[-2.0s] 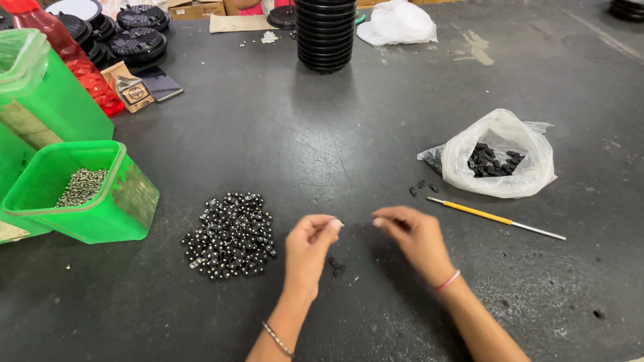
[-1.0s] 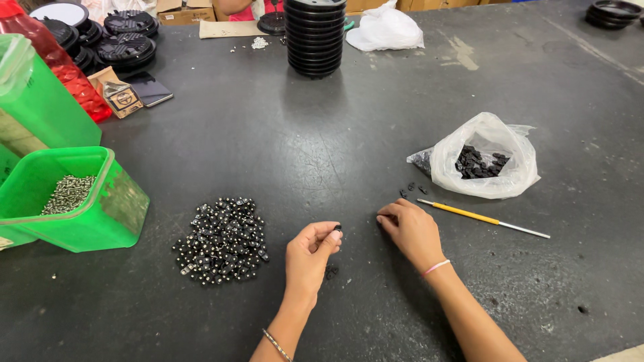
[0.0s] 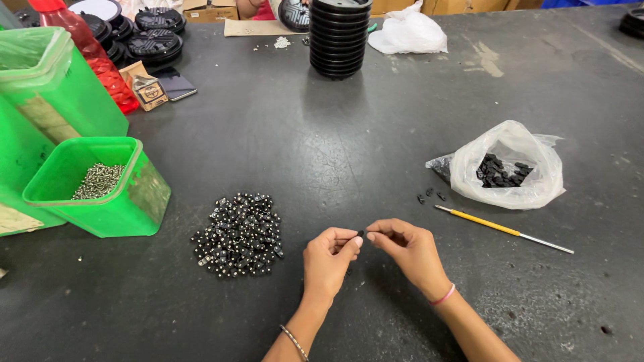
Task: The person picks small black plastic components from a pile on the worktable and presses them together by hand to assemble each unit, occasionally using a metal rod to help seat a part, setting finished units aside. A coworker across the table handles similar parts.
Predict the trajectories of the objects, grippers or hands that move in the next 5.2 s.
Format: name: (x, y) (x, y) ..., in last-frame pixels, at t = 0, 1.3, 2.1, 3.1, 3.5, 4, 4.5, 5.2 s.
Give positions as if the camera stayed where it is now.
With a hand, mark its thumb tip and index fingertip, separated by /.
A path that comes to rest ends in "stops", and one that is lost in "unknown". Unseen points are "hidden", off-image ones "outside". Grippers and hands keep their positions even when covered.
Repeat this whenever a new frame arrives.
left hand: (359, 240)/(356, 236) (364, 245)/(361, 241) (350, 235)/(348, 229) (358, 238)/(358, 235) (361, 241)/(359, 239) (350, 236)/(353, 235) (253, 223)/(249, 214) (336, 255)/(336, 251)
right hand: (374, 238)/(370, 231) (373, 240)/(371, 236) (402, 221)/(398, 213) (393, 221)/(393, 215) (373, 241)/(368, 235) (373, 241)/(369, 237) (399, 223)/(397, 217) (387, 232)/(385, 227)

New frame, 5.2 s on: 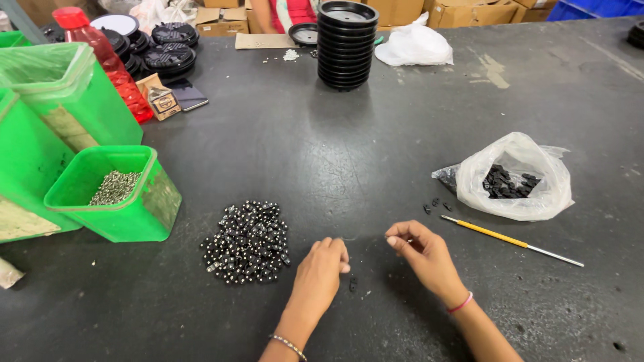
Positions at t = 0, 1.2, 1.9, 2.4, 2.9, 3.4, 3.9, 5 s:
small black plastic component: hidden (371, 250) (354, 239) (352, 239) (364, 242) (373, 247) (377, 251) hidden
left hand: (342, 264)/(341, 260) (367, 253)/(365, 248) (350, 241)/(351, 239) (350, 245)/(354, 236) (362, 248)/(362, 243) (371, 253)/(371, 250) (374, 256)/(375, 253) (356, 262)/(356, 255)
right hand: (392, 241)/(391, 236) (381, 253)/(374, 245) (400, 238)/(397, 228) (410, 248)/(408, 239) (408, 242)/(407, 234) (384, 250)/(381, 246) (386, 251)/(380, 245) (408, 242)/(407, 232)

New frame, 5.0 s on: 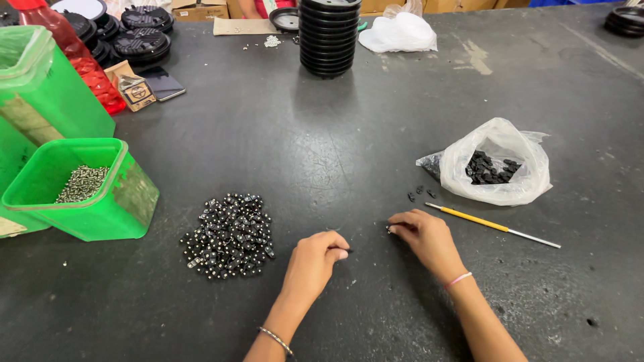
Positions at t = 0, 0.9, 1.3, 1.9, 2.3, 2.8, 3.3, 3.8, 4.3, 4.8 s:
small black plastic component: (349, 250) (349, 236) (353, 239) (355, 239) (357, 239) (354, 238) (337, 227) (352, 233) (357, 238) (359, 239)
left hand: (343, 251)/(343, 245) (348, 240)/(346, 235) (351, 242)/(350, 241) (355, 244)/(352, 242) (354, 245)/(352, 243) (350, 243)/(350, 236) (336, 232)/(339, 226) (350, 240)/(349, 234) (355, 245)/(354, 241) (357, 245)/(357, 242)
right hand: (394, 230)/(393, 220) (373, 238)/(368, 229) (363, 243)/(359, 238) (365, 242)/(362, 239) (365, 242)/(363, 236) (367, 238)/(360, 230) (394, 233)/(390, 225) (369, 236)/(369, 229) (366, 242)/(366, 235) (369, 242)/(363, 235)

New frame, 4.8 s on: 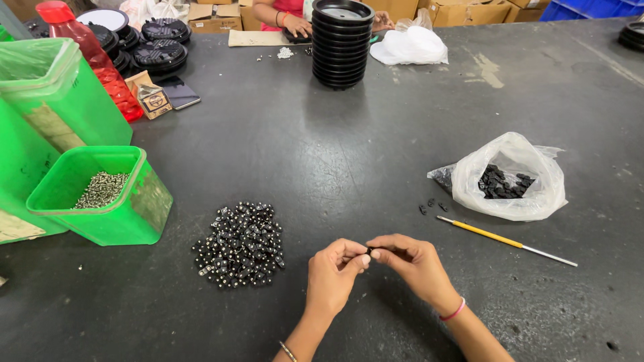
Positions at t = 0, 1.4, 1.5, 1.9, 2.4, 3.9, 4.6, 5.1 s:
metal rod with yellow sleeve: (506, 240) (506, 240) (506, 240) (502, 241) (441, 239) (432, 242) (462, 236) (516, 254)
small black plastic component: (368, 251) (370, 262) (371, 262) (347, 244) (338, 235) (340, 247) hidden hidden
left hand: (366, 257)/(366, 254) (367, 263)/(367, 262) (366, 265)/(367, 264) (345, 250)/(345, 251) (338, 242)/(341, 226) (342, 249)/(345, 242) (300, 230)/(300, 220) (281, 228)/(264, 207)
right hand: (378, 254)/(372, 247) (374, 261)/(377, 260) (376, 259)/(376, 258) (446, 229)/(449, 220) (413, 236)/(403, 219) (391, 251)/(384, 247) (425, 234)/(417, 223) (445, 223)/(445, 216)

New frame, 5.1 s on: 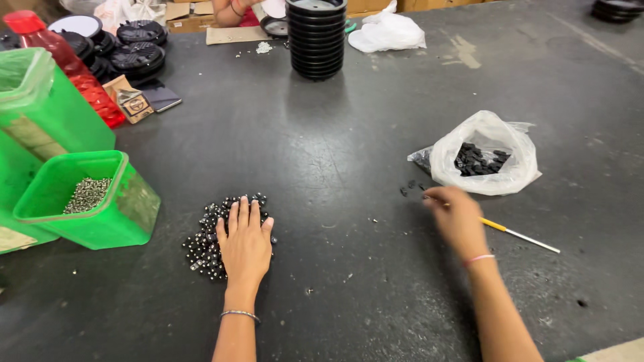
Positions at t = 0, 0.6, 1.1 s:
left hand: (272, 220)/(253, 201) (338, 228)/(339, 222) (205, 165)/(228, 162)
right hand: (428, 203)/(428, 196) (375, 222)/(373, 220) (373, 219)/(368, 209)

